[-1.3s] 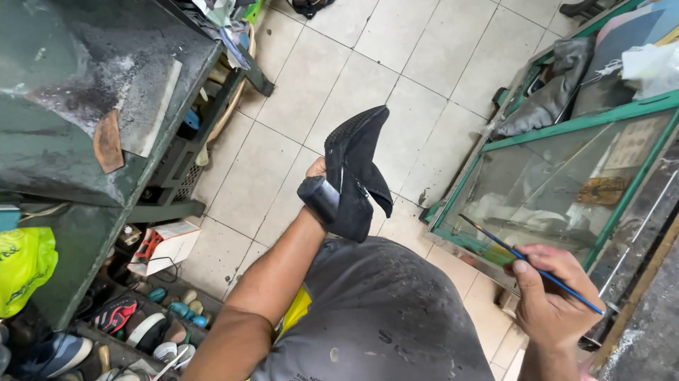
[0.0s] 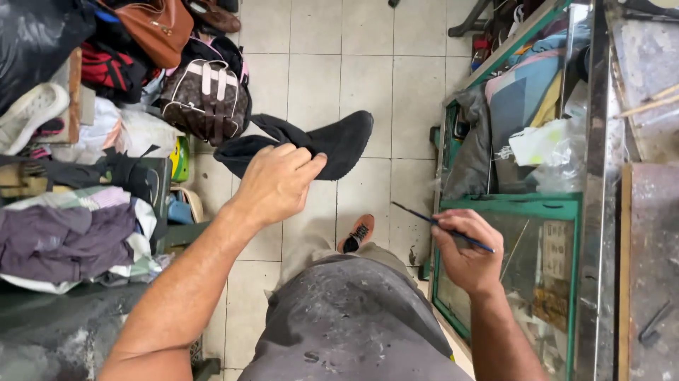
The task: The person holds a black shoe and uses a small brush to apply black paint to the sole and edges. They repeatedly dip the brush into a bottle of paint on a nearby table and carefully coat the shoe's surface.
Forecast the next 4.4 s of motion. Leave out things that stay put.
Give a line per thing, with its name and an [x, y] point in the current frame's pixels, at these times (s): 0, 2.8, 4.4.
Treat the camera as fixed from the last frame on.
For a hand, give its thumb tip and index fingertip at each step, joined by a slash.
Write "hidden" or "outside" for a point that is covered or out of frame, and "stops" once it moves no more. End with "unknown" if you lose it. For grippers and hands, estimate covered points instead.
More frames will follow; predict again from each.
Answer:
black suede heeled ankle boot: [302, 148] outside hidden
black suede heeled ankle boot: hidden [640, 311] [670, 201]
thin blue paintbrush: [443, 226] [345, 135] outside
right hand: [431, 225]/[442, 227] [345, 131]/[348, 134] outside

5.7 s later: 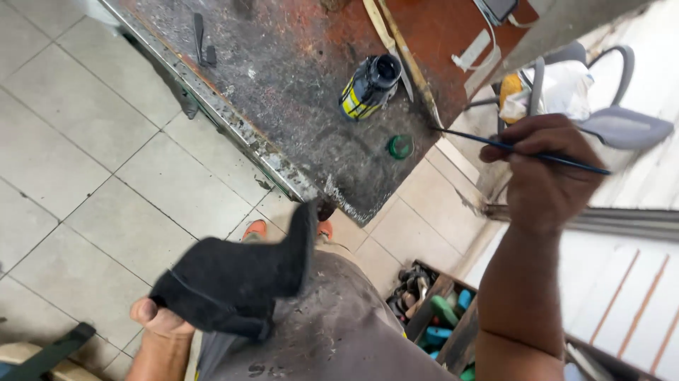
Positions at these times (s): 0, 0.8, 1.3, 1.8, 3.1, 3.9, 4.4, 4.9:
black suede heeled ankle boot: [236, 280] [265, 309] [228, 253] [196, 257] [190, 284] [207, 300] [208, 303] [217, 300]
thin blue paintbrush: [522, 150] [416, 46] [461, 9] hidden [286, 318] [329, 321] [338, 326] [345, 350]
left hand: [138, 308]/[208, 257] [262, 372]/[264, 299] [202, 313]/[215, 289] [182, 318]/[193, 328] outside outside outside outside
right hand: [512, 155]/[518, 144] [412, 55]/[406, 55] [466, 23]/[476, 5] unknown

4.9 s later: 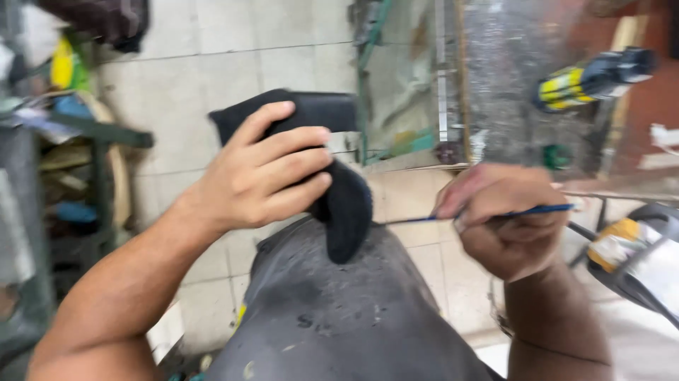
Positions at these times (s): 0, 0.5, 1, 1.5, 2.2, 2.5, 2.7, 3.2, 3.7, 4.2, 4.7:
black suede heeled ankle boot: [308, 161] [315, 120] [358, 132] [460, 77] [457, 64] [445, 58] [419, 66] [390, 103] [362, 102] [356, 97] [358, 95]
thin blue paintbrush: [477, 216] outside outside outside outside outside outside [584, 161] [519, 140] [504, 144] [501, 172]
left hand: [324, 176]/[318, 183] [312, 119]/[309, 142] [309, 92]/[353, 88] [418, 77]/[429, 46] [457, 91]/[447, 54] [455, 98]/[424, 40] [442, 90]/[404, 49] [403, 127]/[394, 79] [376, 132]/[373, 85] [371, 130]/[368, 79] [373, 126]/[369, 82]
right hand: [469, 215]/[474, 221] outside outside outside outside outside [670, 212]/outside [562, 159]/[580, 162] [498, 136]/[511, 139] [485, 144]/[490, 147] [473, 170]/[488, 177]

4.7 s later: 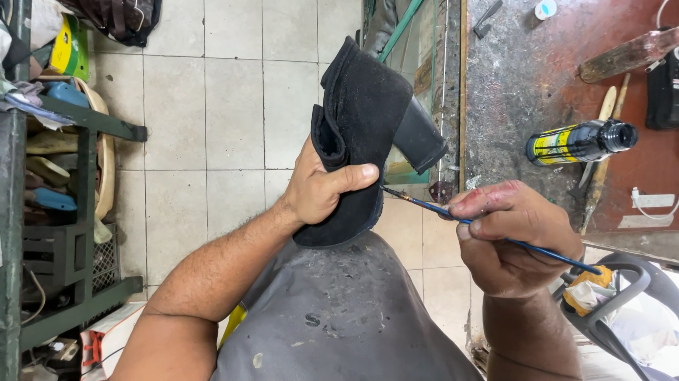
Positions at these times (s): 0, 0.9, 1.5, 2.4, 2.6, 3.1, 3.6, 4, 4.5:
black suede heeled ankle boot: [363, 135] [360, 132] [349, 129] [334, 126] [333, 126] [327, 129] [319, 128] [328, 134] [314, 131]
thin blue paintbrush: [490, 230] [488, 244] [483, 240] [471, 245] [464, 254] [456, 254] [451, 256] [473, 221] [442, 265]
left hand: [374, 166]/[374, 124] [376, 163]/[365, 114] [364, 161]/[360, 125] [358, 162]/[347, 123] [359, 154]/[331, 109] [354, 146]/[315, 105] [349, 143]/[307, 104] [356, 158]/[318, 113] [343, 135]/[304, 111]
right hand: [465, 224]/[477, 232] [471, 231]/[469, 242] [457, 237]/[465, 244] [448, 238]/[457, 246] [447, 240]/[447, 254] [434, 242]/[438, 252] [434, 239]/[432, 248] [448, 219]/[453, 223] [421, 251]/[420, 261]

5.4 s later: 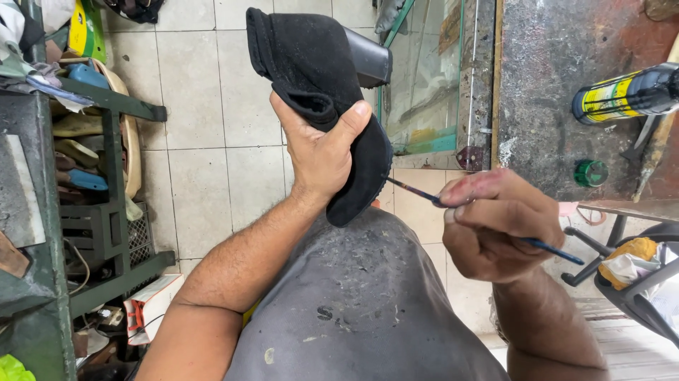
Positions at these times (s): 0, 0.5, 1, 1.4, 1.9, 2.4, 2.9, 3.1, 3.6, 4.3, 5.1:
black suede heeled ankle boot: [327, 101] [332, 98] [337, 124] [337, 129] [326, 100] [340, 65] [328, 70] [329, 72] [333, 86] [340, 105] [326, 85]
thin blue paintbrush: [483, 220] [459, 250] outside outside outside [567, 196] [525, 195] [530, 190] [548, 175] [550, 145] [504, 246]
left hand: [360, 106]/[314, 86] [362, 111]/[317, 81] [357, 141]/[336, 106] [354, 154]/[337, 114] [353, 117]/[323, 79] [365, 80]/[322, 40] [355, 88]/[306, 41] [356, 93]/[308, 45] [361, 106]/[318, 55] [369, 139]/[342, 86] [354, 100]/[307, 55]
right hand: [462, 202]/[461, 210] [449, 242]/[455, 251] outside outside outside [545, 191]/[570, 188] [495, 181]/[521, 196] [501, 177]/[525, 192] [518, 159]/[539, 178] [520, 139]/[545, 146] [479, 226]/[489, 244]

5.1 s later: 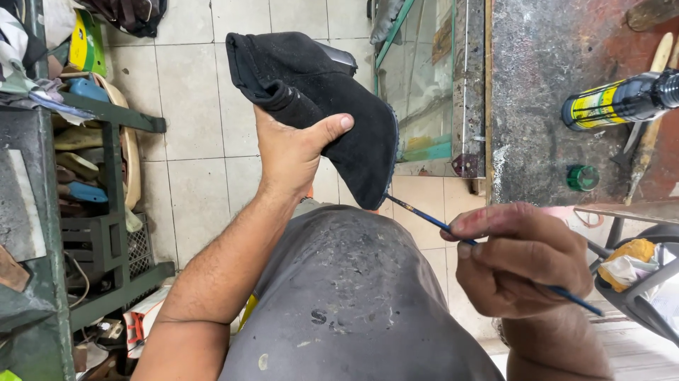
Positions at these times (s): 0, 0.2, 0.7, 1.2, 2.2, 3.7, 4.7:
black suede heeled ankle boot: [321, 103] [321, 101] [319, 100] [318, 104] [327, 129] [354, 164] [321, 139]
thin blue paintbrush: [493, 254] [474, 266] [465, 256] [469, 260] [514, 202] [414, 183] outside
left hand: [349, 116]/[303, 75] [347, 115]/[300, 75] [345, 114]/[295, 75] [345, 118]/[299, 80] [352, 157]/[326, 108] [352, 185]/[344, 109] [328, 147]/[322, 125]
right hand: [469, 236]/[479, 253] [450, 243]/[453, 267] [441, 239]/[443, 259] [450, 236]/[452, 259] [477, 191]/[494, 209] [409, 186]/[386, 149] outside

